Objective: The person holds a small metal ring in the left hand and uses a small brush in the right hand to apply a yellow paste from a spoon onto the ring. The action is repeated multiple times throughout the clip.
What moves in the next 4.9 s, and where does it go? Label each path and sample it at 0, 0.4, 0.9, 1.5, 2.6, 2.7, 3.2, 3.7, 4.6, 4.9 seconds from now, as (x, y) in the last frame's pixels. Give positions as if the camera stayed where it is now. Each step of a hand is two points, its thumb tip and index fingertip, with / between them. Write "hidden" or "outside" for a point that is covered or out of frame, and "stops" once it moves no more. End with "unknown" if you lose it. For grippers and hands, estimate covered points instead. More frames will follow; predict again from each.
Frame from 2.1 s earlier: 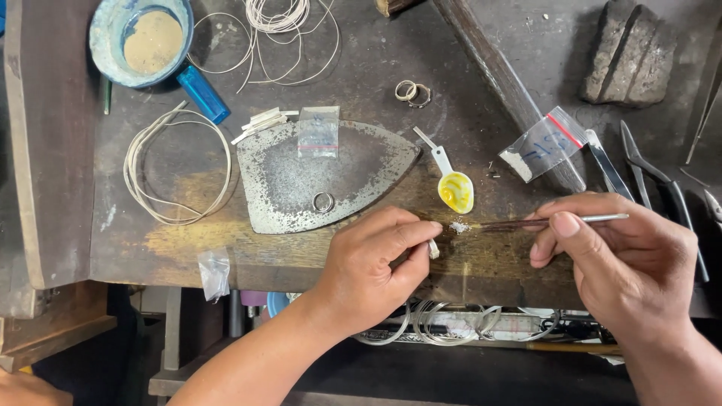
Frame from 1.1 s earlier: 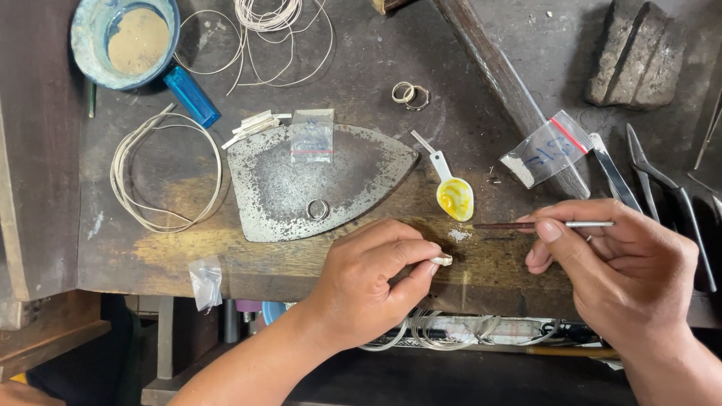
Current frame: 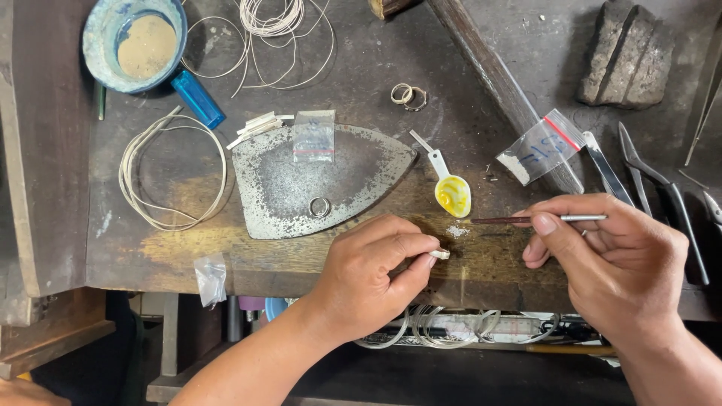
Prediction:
thin brown brush with silver end: (531, 220) (536, 222) (519, 241) (514, 243) (521, 243) stops
right hand: (537, 215)/(534, 210) (546, 213)/(541, 211) (537, 236)/(526, 239) (530, 242)/(518, 235) (542, 241)/(527, 232) (540, 239)/(526, 234) (538, 239)/(527, 233) stops

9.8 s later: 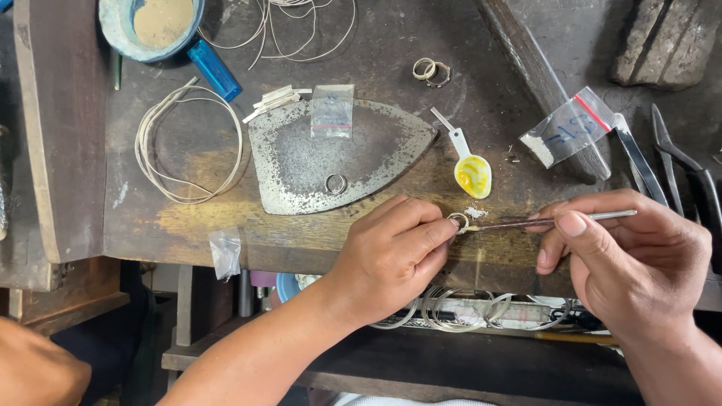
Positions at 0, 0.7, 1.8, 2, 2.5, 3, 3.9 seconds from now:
left hand: (446, 230)/(453, 231) (446, 230)/(454, 228) (460, 242)/(459, 236) stops

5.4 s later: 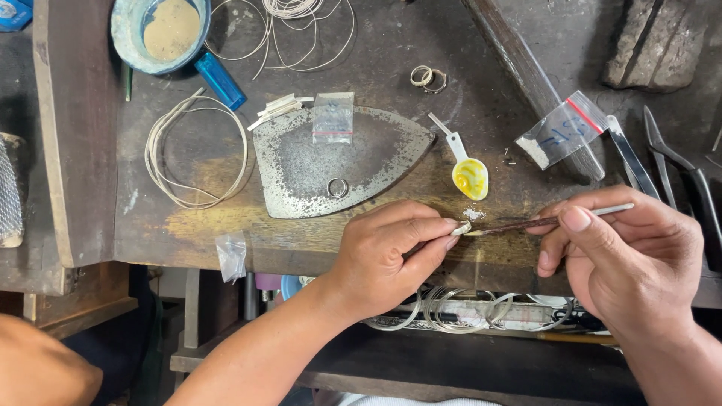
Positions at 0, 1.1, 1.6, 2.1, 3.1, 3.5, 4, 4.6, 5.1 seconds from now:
small silver ring: (460, 229) (458, 227) (458, 225) (457, 226) (441, 212) (416, 194) (443, 221) (476, 254) (487, 266)
thin brown brush with silver end: (548, 221) (547, 220) (547, 220) (547, 219) (569, 201) (565, 201) (573, 278) (523, 268) (539, 262)
left hand: (454, 235)/(452, 228) (456, 241)/(456, 235) (454, 237)/(456, 233) (455, 239)/(455, 232) (433, 227)/(433, 214) (411, 209)/(415, 195) (437, 242)/(439, 227) (473, 280)/(468, 268) (487, 300)/(486, 294)
right hand: (569, 213)/(561, 218) (568, 213)/(556, 218) (567, 214)/(556, 217) (565, 214)/(557, 214) (597, 191)/(582, 198) (589, 192)/(579, 201) (607, 264)/(577, 303) (487, 272)/(466, 272) (497, 268)/(489, 279)

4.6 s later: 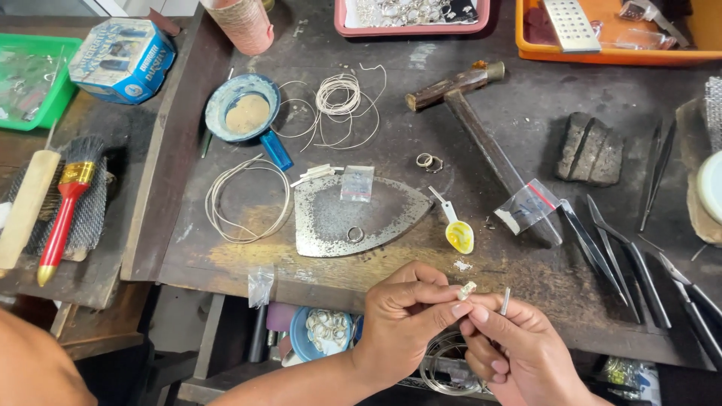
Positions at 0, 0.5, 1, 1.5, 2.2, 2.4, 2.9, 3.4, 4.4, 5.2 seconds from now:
small silver ring: (466, 290) (474, 300) (481, 320) (455, 308) (438, 262) (439, 260) (423, 250) (430, 254) (440, 259) (442, 269)
thin brown brush with silver end: (504, 308) (517, 304) (533, 313) (515, 314) (548, 247) (534, 241) (523, 237) (523, 236) (517, 233) (511, 263)
left hand: (462, 306)/(459, 294) (473, 319)/(471, 311) (456, 308)/(473, 290) (451, 307)/(457, 286) (432, 257)/(440, 249) (432, 254)/(442, 249) (425, 247)/(428, 250) (424, 252)/(430, 252) (434, 255)/(441, 245) (438, 263)/(444, 255)
right hand: (476, 310)/(459, 310) (485, 309)/(478, 317) (481, 318)/(474, 316) (474, 311)/(465, 293) (556, 250)/(549, 288) (536, 241)/(523, 237) (522, 233)/(518, 233) (526, 230)/(519, 234) (519, 230)/(517, 228) (523, 261)/(512, 260)

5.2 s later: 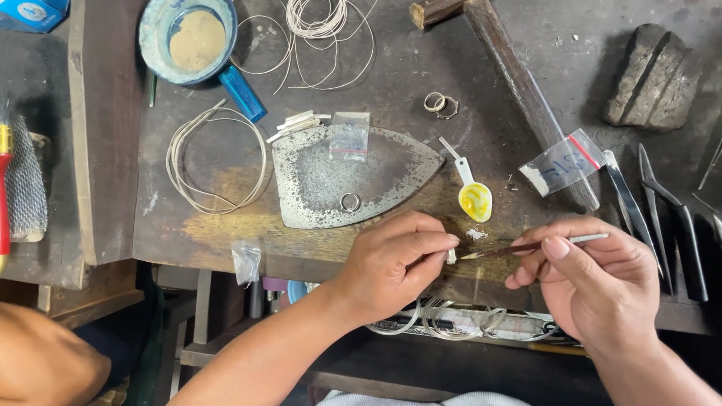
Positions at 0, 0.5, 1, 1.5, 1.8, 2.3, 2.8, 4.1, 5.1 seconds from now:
small silver ring: (451, 255) (451, 256) (451, 255) (452, 251) (455, 251) (453, 249) (451, 254) (452, 254) (456, 235)
thin brown brush with silver end: (535, 246) (528, 247) (528, 248) (552, 216) (542, 207) (554, 211) (529, 246) (529, 243) (545, 209)
right hand: (550, 245)/(537, 241) (539, 251)/(527, 241) (539, 250)/(525, 240) (555, 215)/(547, 210) (545, 206)/(539, 199) (559, 210)/(552, 202) (541, 244)/(529, 238) (543, 242)/(530, 237) (546, 208)/(544, 197)

